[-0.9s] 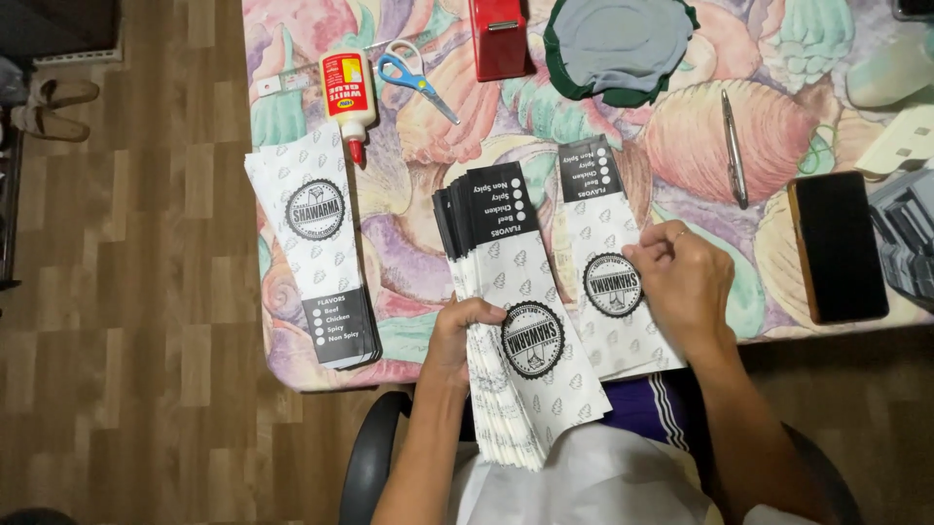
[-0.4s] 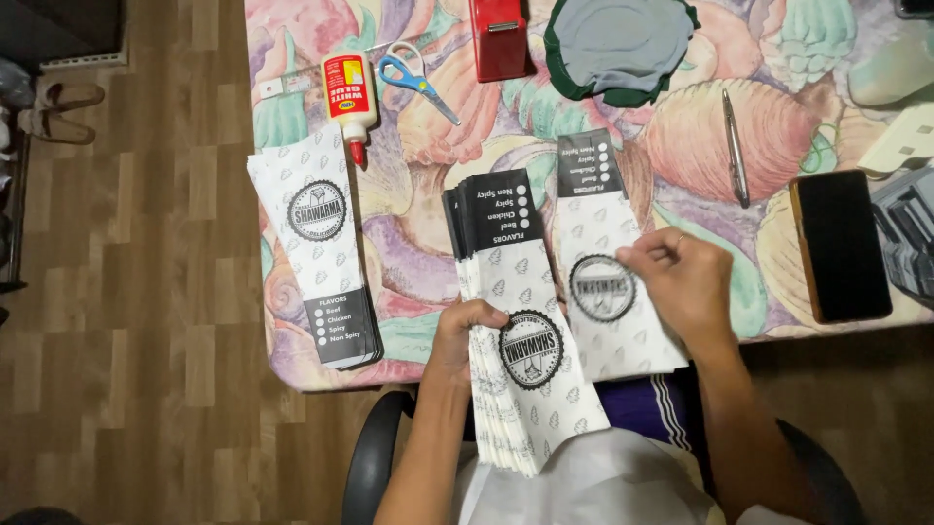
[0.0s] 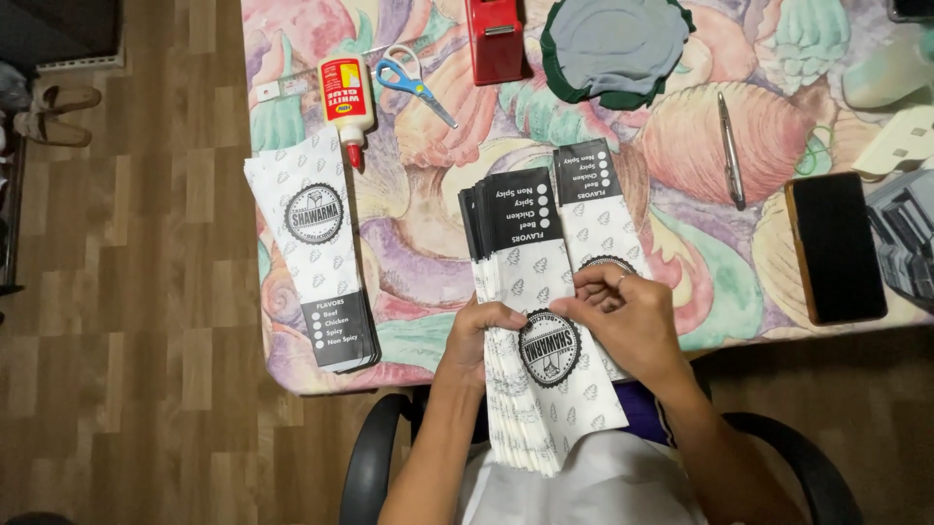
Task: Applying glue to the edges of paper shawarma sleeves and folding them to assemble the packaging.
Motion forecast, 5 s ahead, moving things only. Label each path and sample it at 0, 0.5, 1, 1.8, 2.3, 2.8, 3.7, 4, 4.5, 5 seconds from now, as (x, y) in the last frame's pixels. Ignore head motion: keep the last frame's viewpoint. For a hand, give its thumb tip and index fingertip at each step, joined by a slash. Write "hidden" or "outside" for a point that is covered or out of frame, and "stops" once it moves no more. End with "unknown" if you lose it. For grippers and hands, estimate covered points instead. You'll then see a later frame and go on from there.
stack of printed shawarma sleeves: (531, 318) (518, 325) (509, 318) (519, 319) (530, 319) (515, 317) (515, 319) (515, 326) (505, 324) (503, 324)
printed paper shawarma sleeve: (543, 309) (588, 278) (622, 254) (607, 251) (607, 251) hidden hidden hidden hidden hidden
printed paper shawarma sleeve: hidden (527, 315) (519, 311) (531, 312) (543, 309) (610, 253) (609, 262) hidden hidden hidden
printed paper shawarma sleeve: hidden hidden hidden hidden hidden hidden (525, 310) (554, 301) (625, 253) (658, 259)
left hand: (529, 332)/(537, 277) (526, 329)/(526, 281) (498, 329)/(494, 297) (518, 327)/(517, 282) (527, 321)/(522, 284) (506, 324)/(506, 296) (497, 327)/(504, 299) (521, 331)/(533, 289) (491, 321)/(495, 316) (488, 322)/(488, 319)
right hand: (559, 308)/(575, 289) (590, 276)/(618, 261) (634, 248)/(655, 240) (580, 285)/(600, 265) (552, 311)/(576, 291) (615, 257)/(645, 237) (610, 265)/(647, 241) (562, 305)/(585, 289) (642, 252)/(650, 252) (670, 248)/(688, 229)

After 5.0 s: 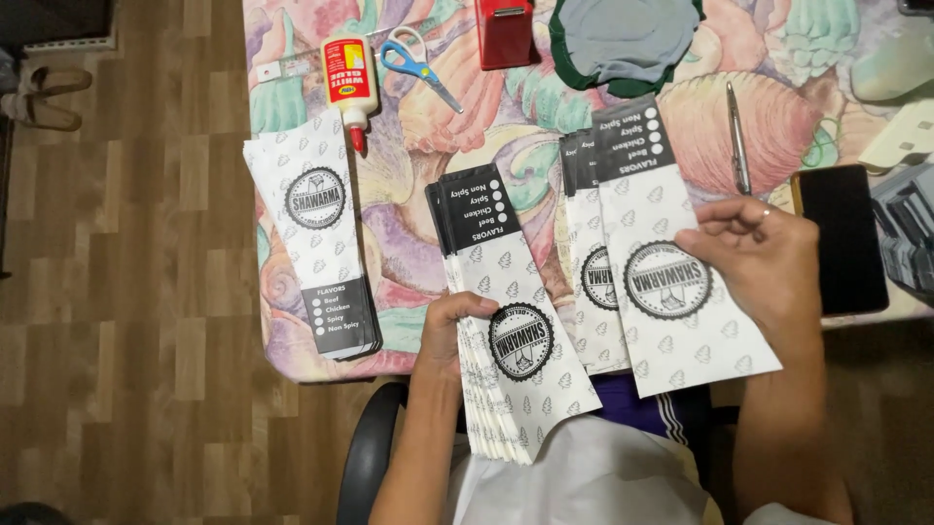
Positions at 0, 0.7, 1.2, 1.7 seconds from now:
printed paper shawarma sleeve: (661, 248) (620, 240) hidden hidden
printed paper shawarma sleeve: (514, 305) (549, 299) (612, 240) hidden
printed paper shawarma sleeve: hidden hidden (526, 303) (612, 253)
left hand: (489, 310)/(489, 307) (532, 319)/(544, 266) (510, 318)/(523, 279) (497, 318)/(510, 288)
right hand: (673, 237)/(691, 219) (569, 303)/(584, 291) (582, 280)/(612, 260) (619, 259)/(630, 264)

